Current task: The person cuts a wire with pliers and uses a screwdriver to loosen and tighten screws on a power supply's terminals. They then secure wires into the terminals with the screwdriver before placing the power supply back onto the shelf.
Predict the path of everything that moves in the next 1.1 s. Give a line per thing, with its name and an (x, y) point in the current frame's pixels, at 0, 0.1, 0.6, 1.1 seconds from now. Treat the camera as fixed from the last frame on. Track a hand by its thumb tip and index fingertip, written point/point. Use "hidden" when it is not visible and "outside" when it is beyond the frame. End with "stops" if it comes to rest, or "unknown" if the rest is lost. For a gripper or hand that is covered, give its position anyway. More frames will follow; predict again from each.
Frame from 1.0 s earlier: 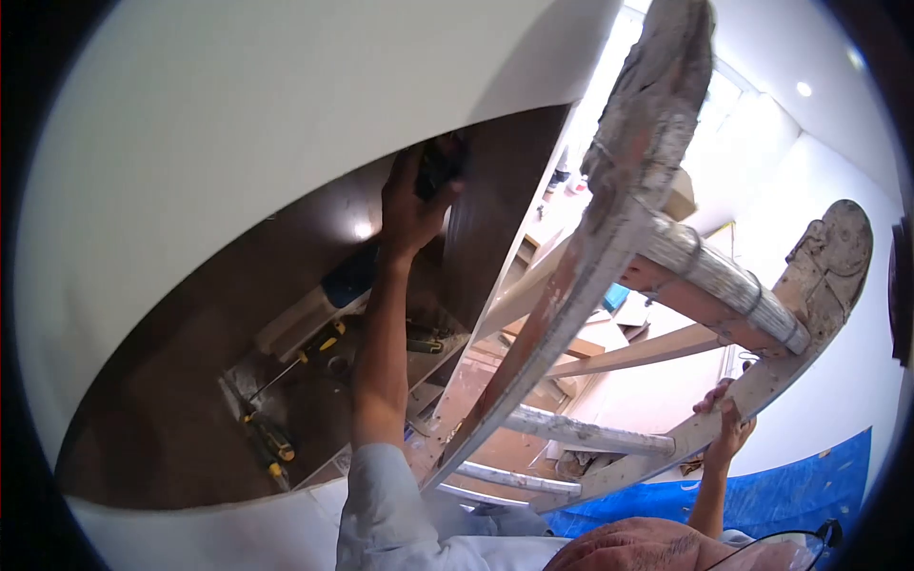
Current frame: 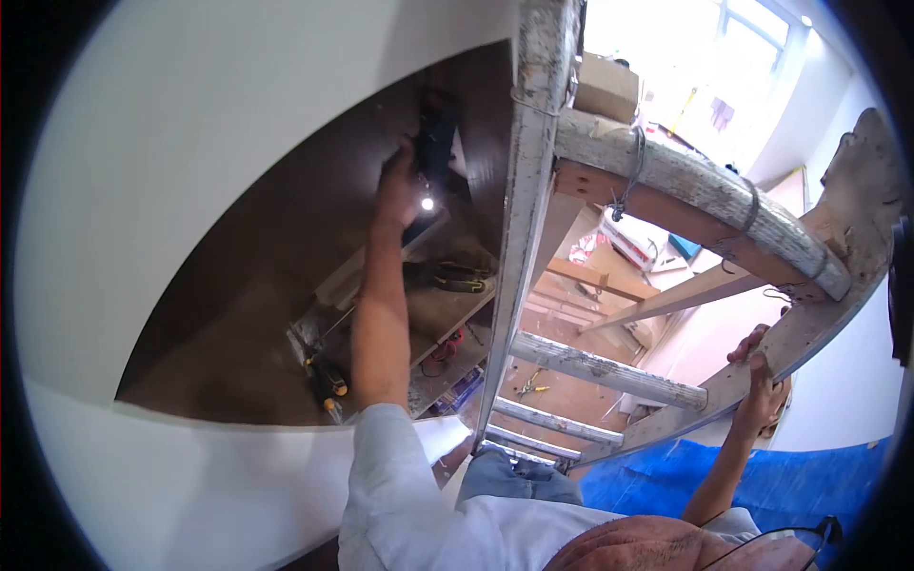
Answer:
black power supply: (436, 131) (437, 135) (422, 152) (415, 163)
left hand: (405, 140)/(434, 138) (411, 152)/(432, 151) (398, 195)/(412, 179) (395, 198)/(410, 186)

